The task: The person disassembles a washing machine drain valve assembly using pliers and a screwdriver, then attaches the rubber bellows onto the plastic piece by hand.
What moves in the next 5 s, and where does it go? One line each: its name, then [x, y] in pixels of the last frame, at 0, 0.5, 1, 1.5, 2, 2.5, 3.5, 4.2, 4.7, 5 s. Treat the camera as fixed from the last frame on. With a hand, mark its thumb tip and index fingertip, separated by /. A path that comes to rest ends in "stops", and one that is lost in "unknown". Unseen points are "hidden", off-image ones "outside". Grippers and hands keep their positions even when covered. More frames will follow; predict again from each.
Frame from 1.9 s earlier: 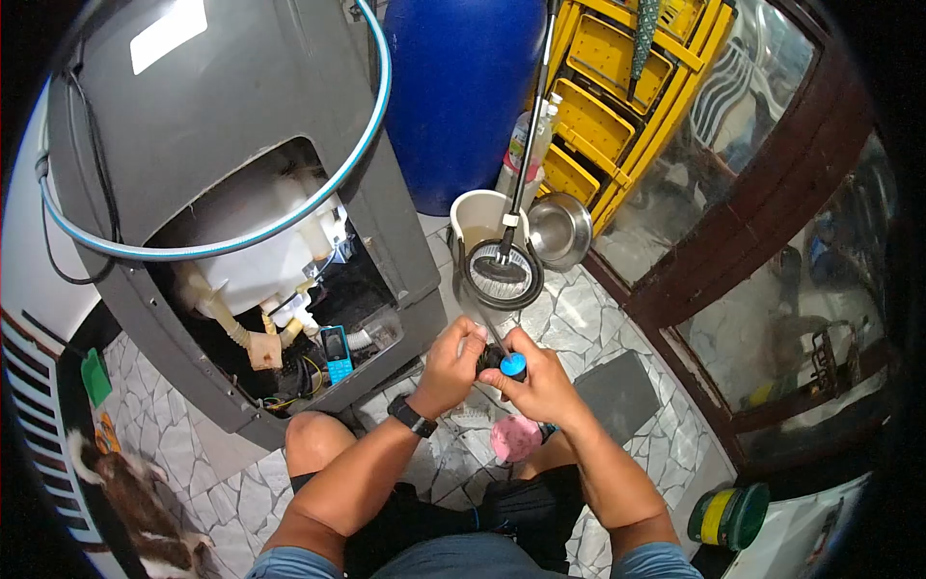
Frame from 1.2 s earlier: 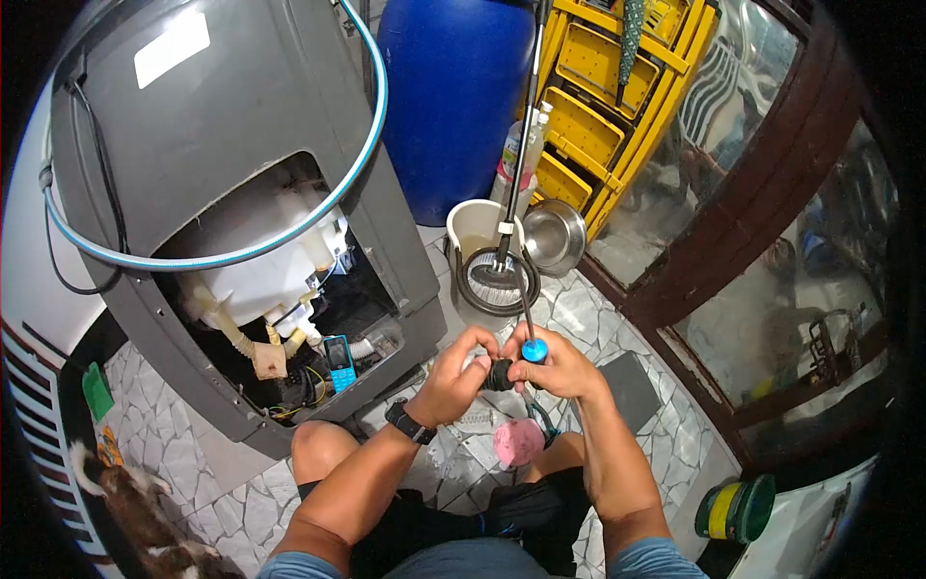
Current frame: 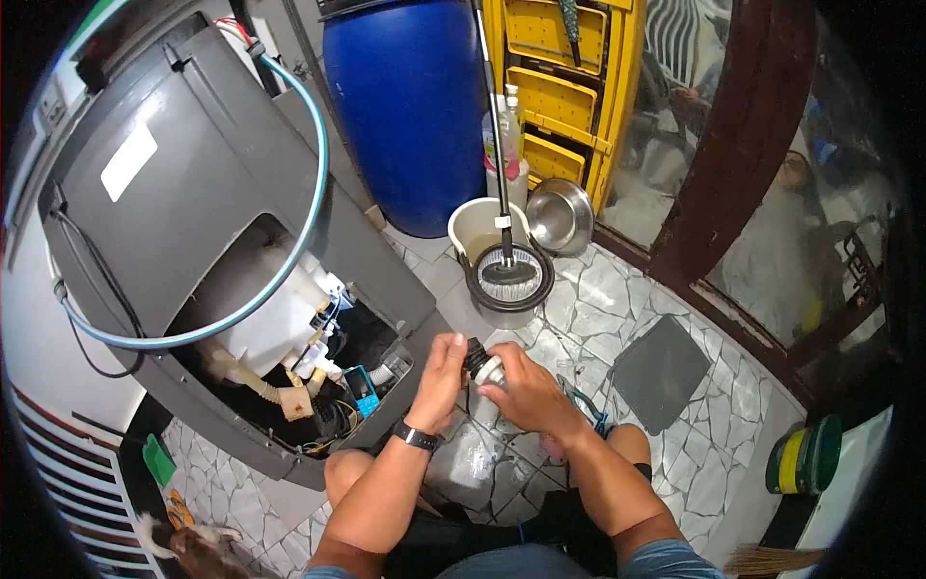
white drain valve with black rubber bellows: [483, 365] [475, 369] [468, 357] [467, 375] [471, 368] [462, 373] [466, 380] [473, 383] [477, 385] [492, 364]
left hand: [461, 337]/[464, 340] [459, 346]/[476, 357] [463, 358]/[467, 351] [467, 350]/[474, 373] [444, 345]/[449, 344] [441, 343]/[456, 357] [465, 355]/[467, 379] [466, 351]/[466, 350] [477, 356]/[483, 384] [487, 356]/[478, 345]
right hand: [488, 389]/[496, 352] [480, 340]/[483, 344] [482, 336]/[486, 334] [470, 352]/[476, 351] [473, 342]/[478, 347] [455, 326]/[461, 350] [463, 357]/[471, 360] [473, 346]/[477, 354] [473, 353]/[482, 361] [490, 322]/[493, 347]

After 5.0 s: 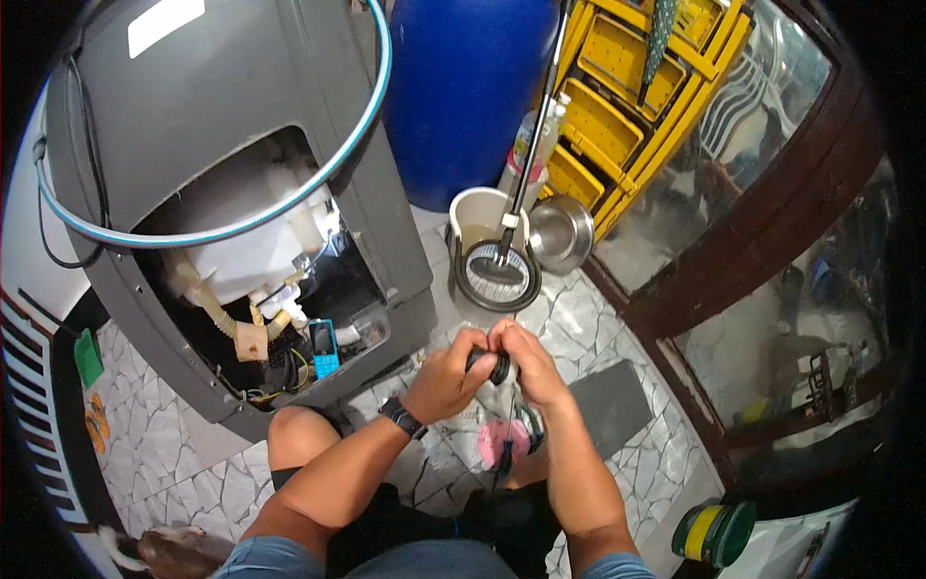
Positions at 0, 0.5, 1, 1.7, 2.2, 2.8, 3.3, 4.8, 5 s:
white drain valve with black rubber bellows: [493, 368] [475, 374] [457, 359] hidden hidden hidden [437, 362] [458, 346] [456, 349]
left hand: [492, 358]/[483, 343] [468, 342]/[479, 366] [443, 329]/[465, 345] [438, 305]/[460, 336] [443, 318]/[457, 331] [443, 323]/[450, 339] [439, 318]/[447, 313] [438, 322]/[455, 333] [437, 324]/[461, 339]
right hand: [507, 326]/[498, 350] [476, 346]/[481, 347] [471, 320]/[467, 326] [445, 323]/[449, 324] [474, 302]/[476, 309] [466, 311]/[462, 316] [458, 320]/[450, 322] [485, 318]/[487, 312] [479, 320]/[482, 314]

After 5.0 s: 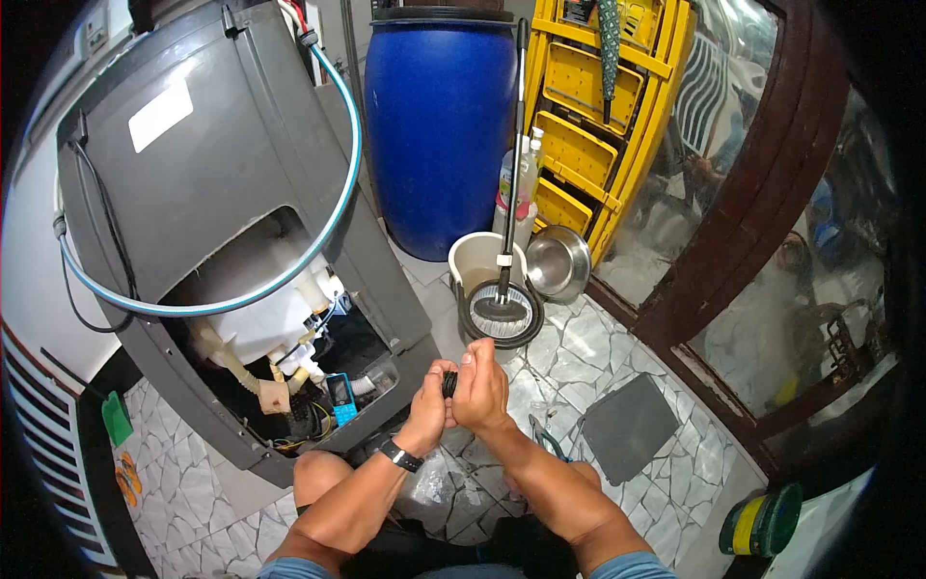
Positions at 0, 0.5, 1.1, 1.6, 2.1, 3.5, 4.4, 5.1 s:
white drain valve with black rubber bellows: [450, 384] hidden hidden [464, 394] [463, 390] [465, 356] [457, 365] [462, 371]
left hand: [431, 364]/[456, 375] [456, 375]/[467, 376] [450, 380]/[472, 397] [455, 381]/[464, 392] [439, 367]/[455, 371] [452, 370]/[447, 358] [475, 385]/[452, 337] [476, 380]/[460, 344]
right hand: [465, 355]/[469, 350] [456, 370]/[462, 363] [460, 367]/[469, 363] [467, 363]/[468, 362] [476, 346]/[469, 358] [487, 331]/[479, 339] [485, 342]/[472, 350] [529, 462]/[541, 456]

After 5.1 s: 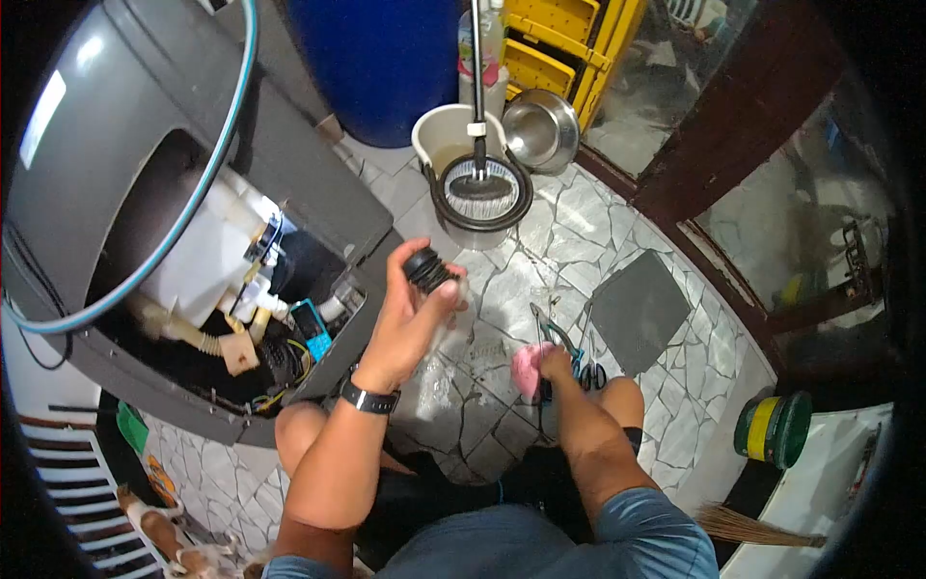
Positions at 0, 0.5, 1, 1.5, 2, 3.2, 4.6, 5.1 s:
white drain valve with black rubber bellows: [434, 276] [445, 290] [419, 284] [411, 280] [418, 278] [405, 279] [398, 271] [401, 270]
pliers with teal and gray handles: [556, 331] [551, 329] [547, 333] [546, 333] [549, 331] [483, 376] [463, 361] [471, 356]
left hand: [454, 288]/[426, 239] [415, 280]/[429, 243] [451, 297]/[405, 247] [450, 294]/[401, 246] [456, 295]/[404, 237] [425, 293]/[398, 238] [425, 279]/[388, 233] [417, 285]/[392, 236]
right hand: [537, 359]/[549, 351] [556, 346]/[561, 338] [552, 364]/[560, 339] [551, 365]/[559, 342] [551, 338]/[557, 338] [523, 393]/[490, 367] [506, 389]/[472, 354] [501, 395]/[485, 364]

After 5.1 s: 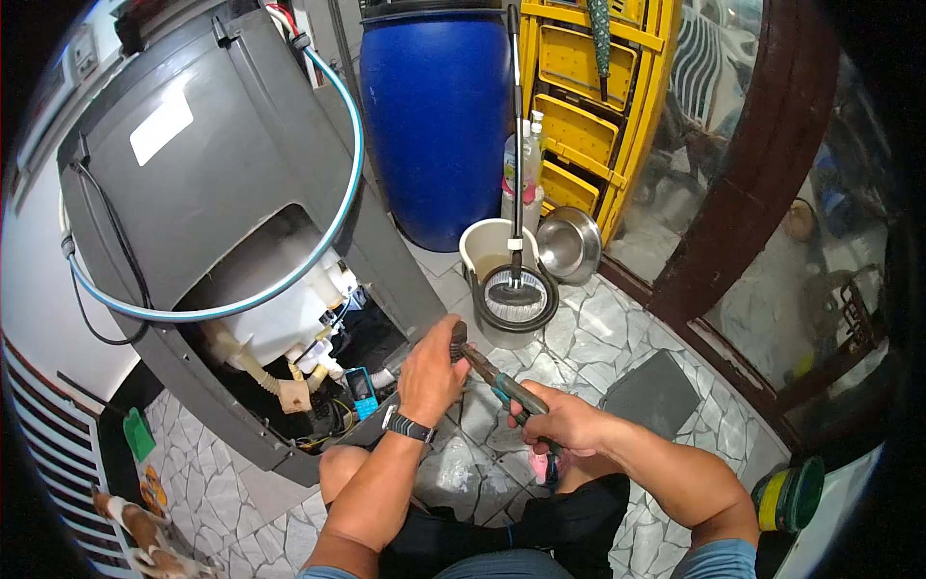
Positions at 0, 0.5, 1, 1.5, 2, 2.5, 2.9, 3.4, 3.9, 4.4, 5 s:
white drain valve with black rubber bellows: [459, 345] [460, 346] [455, 352] [448, 343] [457, 351] [482, 368] [467, 367] [453, 356] [444, 351] [452, 356] [459, 358]
blue and black screwdriver: [551, 466] [551, 466] [551, 466] [551, 466] [551, 466] [551, 466] [550, 462] [547, 456] [542, 443] [541, 433] [535, 428]
pliers with teal and gray handles: [508, 389] [544, 353] [508, 352] [511, 362] [539, 428] [562, 416] [551, 419] [536, 456] stops
pink cloth: [544, 463] [544, 463] [544, 463] [544, 463] [544, 463] [544, 463] [544, 463] [557, 451] stops
left hand: [468, 357]/[456, 320] [471, 349]/[461, 317] [442, 338]/[450, 317] [420, 315]/[442, 311] [434, 321]/[454, 322] [465, 340]/[475, 332] [445, 337]/[468, 330] [434, 327]/[454, 320] [420, 319]/[442, 310] [430, 320]/[457, 311] [441, 324]/[468, 323]
right hand: [522, 436]/[512, 414] [541, 423]/[523, 394] [522, 422]/[509, 377] [528, 420]/[518, 376] [510, 471]/[526, 458] [524, 467]/[540, 456] [532, 464]/[547, 452] [543, 449]/[548, 453] [546, 458]/[542, 431] [552, 449]/[538, 422] [541, 444]/[535, 415]

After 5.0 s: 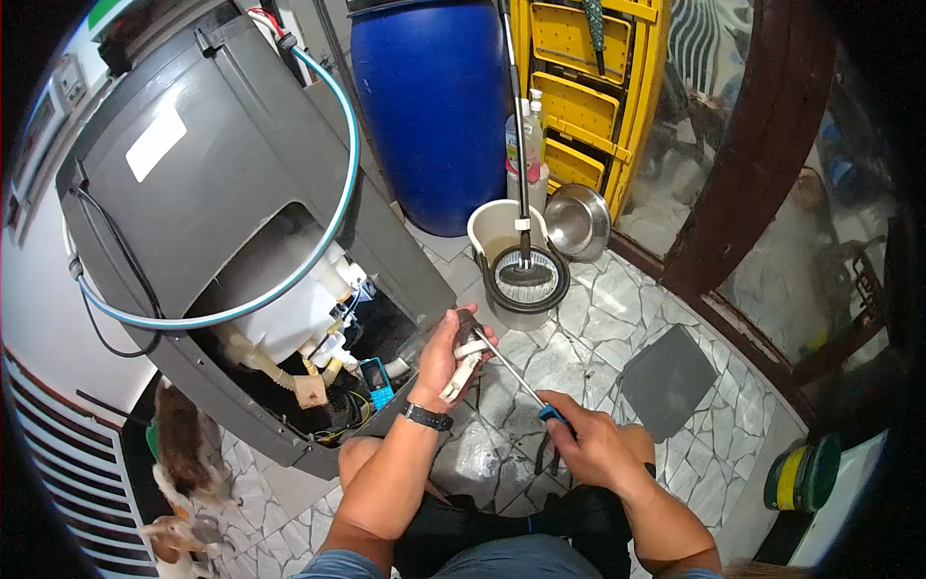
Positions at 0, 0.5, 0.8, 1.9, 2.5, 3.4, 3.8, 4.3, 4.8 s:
white drain valve with black rubber bellows: [469, 343] [470, 347] [470, 346] [474, 344] [470, 333] [474, 337] [476, 334] [479, 353] [486, 367]
blue and black screwdriver: [547, 411] [544, 412] [548, 411] [528, 418] [511, 422] [491, 436] [500, 438] [520, 428] [550, 396]
left hand: [448, 311]/[476, 308] [453, 308]/[479, 307] [453, 309]/[476, 308] [456, 311]/[473, 308] [489, 323]/[474, 305] [491, 333]/[473, 308] [490, 322]/[477, 304] [464, 307]/[483, 313] [485, 329]/[494, 329]
right hand: [553, 427]/[546, 398] [553, 428]/[547, 397] [555, 427]/[547, 397] [532, 432]/[529, 403] [508, 435]/[508, 408] [504, 435]/[484, 418] [504, 442]/[496, 421] [518, 440]/[526, 406] [559, 412]/[551, 388]

